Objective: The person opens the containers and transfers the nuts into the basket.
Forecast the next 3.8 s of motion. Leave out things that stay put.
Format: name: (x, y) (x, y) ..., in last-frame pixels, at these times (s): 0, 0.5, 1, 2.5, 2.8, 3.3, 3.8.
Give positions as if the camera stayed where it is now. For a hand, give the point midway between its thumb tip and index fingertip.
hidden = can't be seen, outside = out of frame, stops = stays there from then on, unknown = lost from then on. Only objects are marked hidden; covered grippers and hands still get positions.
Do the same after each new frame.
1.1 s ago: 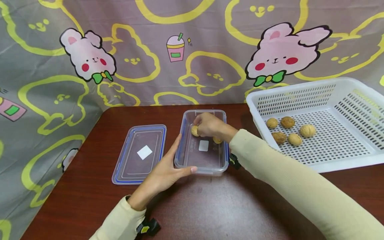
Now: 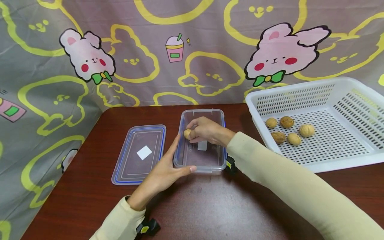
oval light-brown walnut: (188, 134) (192, 133) (191, 126) (299, 100) (301, 108) (299, 118) (301, 119)
right hand: (187, 134) (189, 133) (190, 128) (296, 99) (295, 110) (298, 118) unknown

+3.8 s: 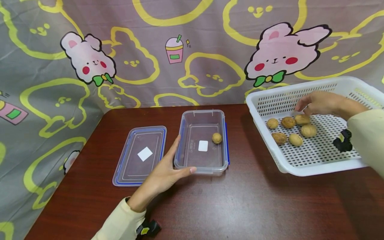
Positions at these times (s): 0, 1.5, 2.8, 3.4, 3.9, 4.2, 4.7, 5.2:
round light-brown walnut: (217, 138) (217, 138) (206, 141) (192, 140) (190, 139) (189, 140) (186, 143) (196, 130)

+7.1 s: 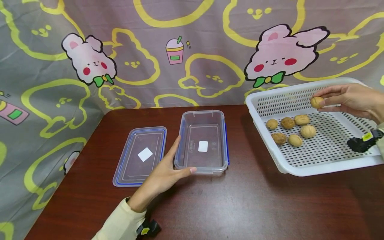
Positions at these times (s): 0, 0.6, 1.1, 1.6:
round light-brown walnut: (317, 102) (316, 116) (314, 121) (315, 121)
right hand: (315, 99) (317, 116) (315, 121) unknown

